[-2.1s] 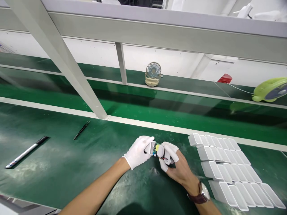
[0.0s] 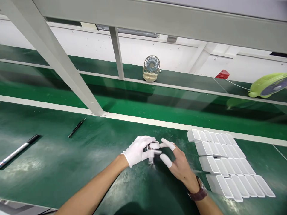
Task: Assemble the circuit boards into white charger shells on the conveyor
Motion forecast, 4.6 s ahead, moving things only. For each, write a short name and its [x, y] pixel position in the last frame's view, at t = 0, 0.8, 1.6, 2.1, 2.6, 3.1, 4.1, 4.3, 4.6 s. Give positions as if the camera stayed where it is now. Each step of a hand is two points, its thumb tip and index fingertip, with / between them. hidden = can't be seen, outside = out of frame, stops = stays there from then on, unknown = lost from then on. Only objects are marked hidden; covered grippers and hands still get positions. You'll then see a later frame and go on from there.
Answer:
white charger shell: [153, 146] [153, 140] [147, 148] [150, 149] [151, 146] [150, 150] [153, 153] stops
circuit board with white plug cap: [152, 152] [151, 133] [146, 141] [148, 144] [151, 139] [146, 147] hidden hidden hidden
left hand: [153, 152]/[155, 140] [150, 142]/[149, 130] [140, 133]/[144, 128] [146, 137]/[146, 130] [141, 133]/[144, 127] [143, 135]/[145, 128] [157, 159]/[154, 139] [157, 156]/[153, 139] [156, 156]/[153, 139]
right hand: [162, 154]/[162, 140] [155, 154]/[150, 147] [156, 149]/[152, 142] [153, 151]/[149, 142] [157, 151]/[153, 144] [153, 153]/[151, 143] [157, 143]/[151, 145] stops

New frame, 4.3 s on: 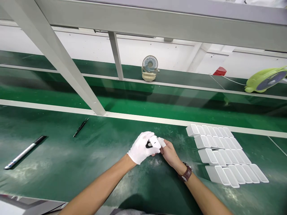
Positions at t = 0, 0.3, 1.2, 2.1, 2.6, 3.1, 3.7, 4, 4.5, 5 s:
white charger shell: [155, 143] [155, 141] [165, 141] [92, 87] stops
circuit board with white plug cap: hidden hidden [157, 137] [137, 97] stops
white charger shell: [189, 130] [189, 130] [189, 130] [189, 130] [189, 130] [188, 130] [151, 134] [152, 134] [152, 137] [140, 127]
left hand: [158, 150]/[154, 134] [157, 150]/[154, 134] [151, 145]/[150, 139] [127, 109]/[124, 107] [171, 128]/[172, 124] [190, 135]/[187, 137] [147, 137]/[152, 131] [147, 139]/[151, 124] [153, 147]/[154, 126] [145, 132]/[143, 121]
right hand: [158, 139]/[152, 141] [158, 138]/[151, 141] [161, 141]/[157, 137] [156, 144]/[154, 138] [157, 143]/[155, 139] unknown

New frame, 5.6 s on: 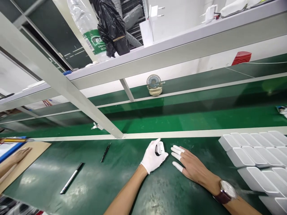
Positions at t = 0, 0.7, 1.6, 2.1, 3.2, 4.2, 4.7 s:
circuit board with white plug cap: [283, 111] [283, 111] [283, 111] [283, 111] [194, 117] [165, 154] [173, 172]
left hand: [164, 154]/[159, 139] [155, 143]/[156, 137] [156, 142]/[157, 141] [152, 138]/[153, 137] [150, 139]/[152, 137] [151, 141]/[154, 139] [157, 145]/[156, 137]
right hand: [174, 161]/[169, 152] [175, 160]/[169, 151] [176, 160]/[170, 152] [174, 158]/[169, 151] [197, 114]/[200, 111] [179, 138]/[178, 143] [186, 168]/[181, 152]

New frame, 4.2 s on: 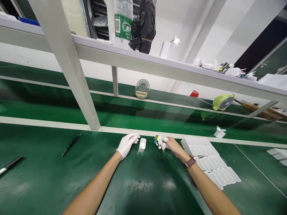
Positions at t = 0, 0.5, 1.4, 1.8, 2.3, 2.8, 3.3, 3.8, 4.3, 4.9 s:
white charger shell: [143, 145] [143, 145] [147, 151] [147, 153] [148, 153] stops
circuit board with white plug cap: [159, 141] [163, 153] [171, 140] [168, 140] [166, 141] [166, 141] [166, 141] [162, 145] [158, 147] [158, 150]
left hand: [138, 136]/[139, 135] [143, 140]/[140, 134] [150, 157]/[150, 142] [151, 157]/[151, 143] [153, 159]/[152, 144] [153, 159]/[153, 145] [153, 159]/[152, 145] [153, 159]/[152, 146] [151, 159]/[151, 146] [152, 162]/[153, 148]
right hand: [160, 136]/[157, 142] [162, 161]/[160, 148] [165, 158]/[165, 146] [163, 159]/[162, 147] [162, 160]/[160, 148] [161, 160]/[160, 148] [161, 160]/[160, 148] [161, 160]/[160, 148] [159, 159]/[158, 148] [159, 161]/[159, 148]

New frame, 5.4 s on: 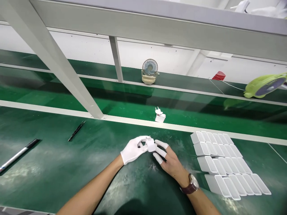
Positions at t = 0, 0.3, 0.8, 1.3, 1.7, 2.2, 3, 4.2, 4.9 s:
circuit board with white plug cap: [151, 146] [152, 147] [151, 139] [147, 146] [147, 143] [147, 144] [147, 146] stops
left hand: [149, 146]/[150, 138] [150, 146]/[151, 137] [148, 148]/[145, 130] [151, 150]/[151, 137] [147, 146]/[148, 134] [146, 141]/[147, 138] stops
right hand: [158, 155]/[154, 146] [157, 153]/[153, 147] [157, 151]/[153, 145] [154, 151]/[149, 145] stops

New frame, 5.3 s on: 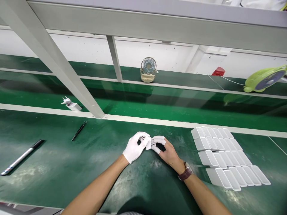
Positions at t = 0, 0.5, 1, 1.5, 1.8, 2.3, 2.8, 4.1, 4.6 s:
circuit board with white plug cap: [149, 144] [149, 144] [152, 148] [154, 149] [154, 149] [153, 149] [156, 132] [151, 149] [156, 154]
left hand: [148, 139]/[148, 138] [147, 139]/[148, 138] [153, 152]/[153, 139] [150, 145]/[154, 142] [150, 145]/[154, 141] [149, 146]/[153, 140] [154, 148]/[152, 134] [151, 146]/[153, 145] [153, 148]/[151, 156]
right hand: [154, 147]/[154, 142] [154, 149]/[153, 142] [157, 146]/[156, 141] [159, 148]/[155, 143] [159, 148]/[156, 144] [159, 148]/[155, 143] [160, 139]/[156, 140] [158, 148]/[156, 141] [160, 146]/[156, 141]

